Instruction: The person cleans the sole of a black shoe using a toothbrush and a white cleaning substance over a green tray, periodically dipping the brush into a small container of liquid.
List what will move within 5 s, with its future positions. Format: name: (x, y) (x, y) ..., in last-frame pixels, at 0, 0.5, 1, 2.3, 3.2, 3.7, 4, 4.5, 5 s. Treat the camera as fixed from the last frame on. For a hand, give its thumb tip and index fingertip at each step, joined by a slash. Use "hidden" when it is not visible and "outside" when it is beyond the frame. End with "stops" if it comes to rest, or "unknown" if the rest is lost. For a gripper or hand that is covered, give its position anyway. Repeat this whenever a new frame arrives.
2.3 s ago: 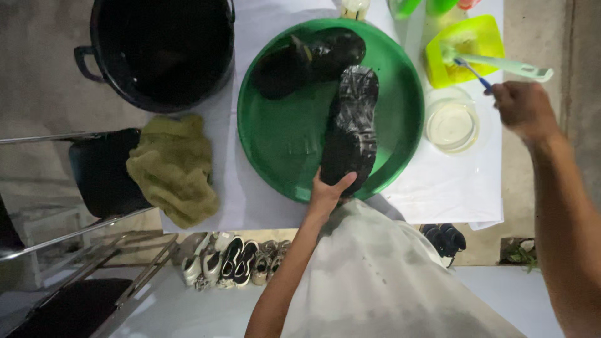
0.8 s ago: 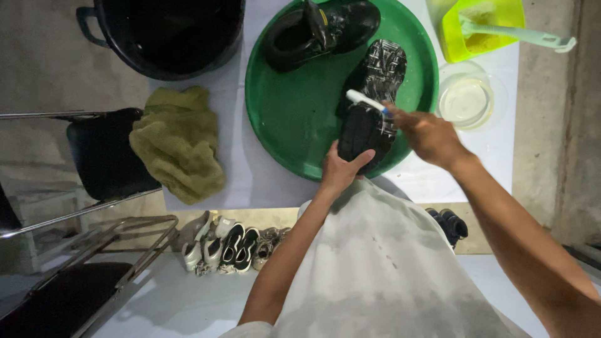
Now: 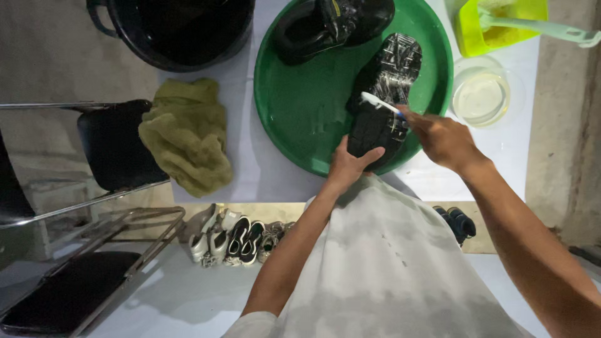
black shoe with soapy treaded sole: (386, 100) (387, 101) (388, 91) (360, 115) (361, 113) (364, 110) (364, 103) (366, 99) (369, 96)
white and blue toothbrush: (396, 112) (385, 106) (415, 77) (416, 101) (401, 136) (439, 118) (515, 32) (486, 32) (495, 46)
left hand: (382, 150)/(359, 136) (384, 152)/(366, 141) (396, 156)/(368, 137) (341, 151)/(321, 108) (335, 152)/(332, 103) (340, 149)/(335, 101) (344, 147)/(334, 101) (347, 143)/(336, 95) (349, 139)/(338, 92)
right hand: (413, 129)/(399, 107) (405, 120)/(392, 102) (366, 126)/(416, 105) (418, 103)/(422, 115) (403, 136)/(411, 150) (447, 125)/(448, 136) (519, 49)/(522, 46) (488, 34)/(491, 39) (494, 91)/(490, 72)

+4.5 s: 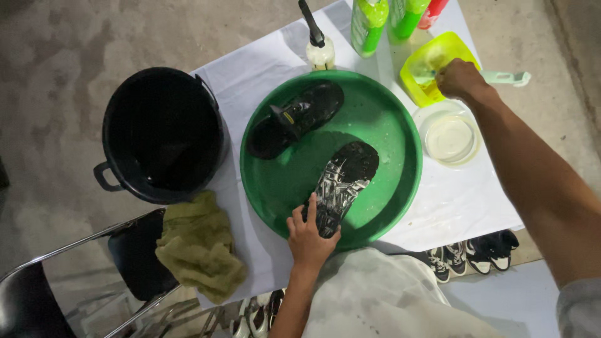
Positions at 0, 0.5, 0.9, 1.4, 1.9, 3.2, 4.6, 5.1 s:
black shoe with soapy treaded sole: (342, 186) (343, 184) (343, 191) (341, 199) (342, 196) (343, 195) (335, 198) (335, 198)
white and blue toothbrush: (438, 75) (439, 108) (374, 184) (384, 189) (383, 196) (376, 176) (342, 184) (340, 181)
left hand: (338, 229)/(314, 193) (339, 226)/(314, 191) (339, 233)/(315, 197) (328, 242)/(307, 203) (338, 229)/(311, 190) (340, 225)/(312, 195) (336, 218)/(323, 194) (335, 219)/(322, 194)
right hand: (440, 77)/(446, 78) (455, 148)/(446, 128) (381, 188)/(393, 187) (387, 191)/(400, 191) (385, 197)/(401, 201) (381, 178)/(399, 174) (352, 198)/(332, 172) (349, 193)/(328, 172)

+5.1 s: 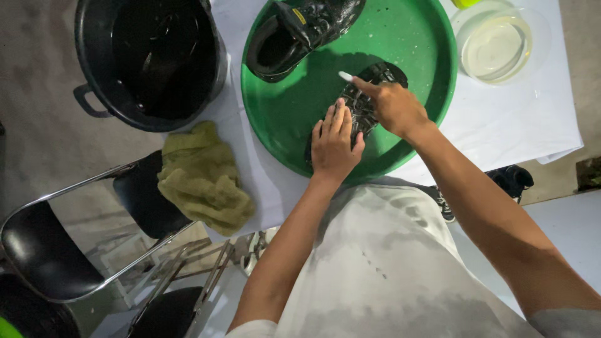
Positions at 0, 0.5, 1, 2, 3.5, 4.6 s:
white and blue toothbrush: (368, 90) (364, 99) (368, 98) (373, 90) (365, 101) (381, 109)
right hand: (377, 105)/(355, 79) (377, 113)/(351, 89) (381, 116)/(355, 92) (381, 103)/(360, 77) (374, 118)/(353, 91) (394, 131)/(369, 102)

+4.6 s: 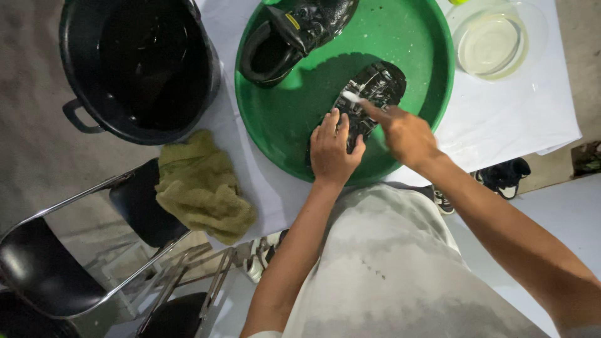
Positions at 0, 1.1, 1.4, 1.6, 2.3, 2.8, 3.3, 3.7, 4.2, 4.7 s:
white and blue toothbrush: (375, 110) (388, 100) (399, 107) (382, 97) (401, 114) (371, 82) (394, 108) (368, 83) (406, 110) (387, 78)
right hand: (389, 131)/(362, 103) (393, 110)/(381, 87) (404, 118)/(391, 94) (391, 109)/(370, 83) (406, 125)/(390, 101) (378, 96)/(363, 70) (402, 120)/(385, 95) (373, 88)/(367, 74) (409, 112)/(412, 116) (391, 81)/(400, 102)

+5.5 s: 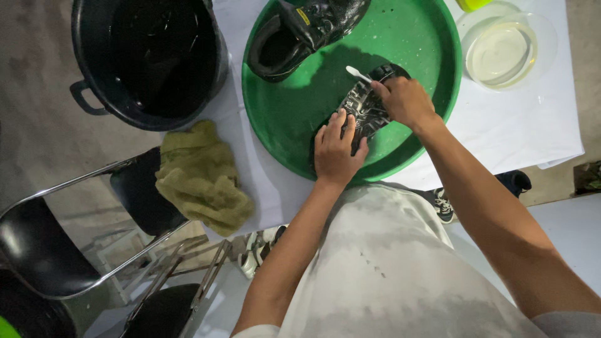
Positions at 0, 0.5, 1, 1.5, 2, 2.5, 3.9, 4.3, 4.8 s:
white and blue toothbrush: (377, 85) (393, 118) (378, 111) (384, 104) (391, 104) (428, 89) (493, 32) (409, 118) (377, 79)
right hand: (374, 81)/(382, 95) (395, 119)/(406, 134) (379, 114)/(389, 119) (389, 106)/(403, 94) (394, 109)/(404, 97) (431, 89)/(437, 104) (503, 44)/(506, 35) (420, 137)/(415, 118) (390, 100)/(381, 77)

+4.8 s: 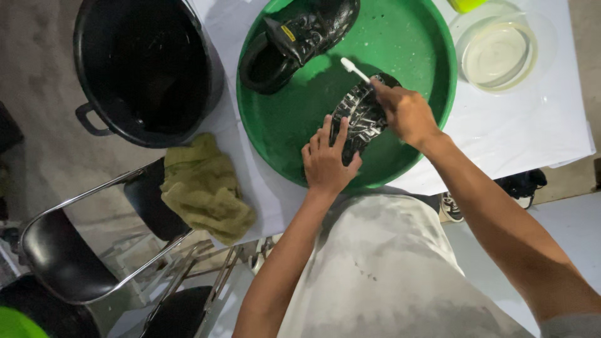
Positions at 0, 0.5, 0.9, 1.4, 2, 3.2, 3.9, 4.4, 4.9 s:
white and blue toothbrush: (369, 82) (400, 121) (377, 82) (394, 110) (412, 113) (379, 89) (398, 94) (420, 108) (386, 76)
right hand: (383, 102)/(373, 80) (419, 149)/(402, 119) (389, 104)/(381, 80) (407, 133)/(395, 107) (420, 136)/(414, 112) (387, 103)/(379, 81) (407, 115)/(401, 94) (429, 128)/(423, 106) (393, 92)/(386, 73)

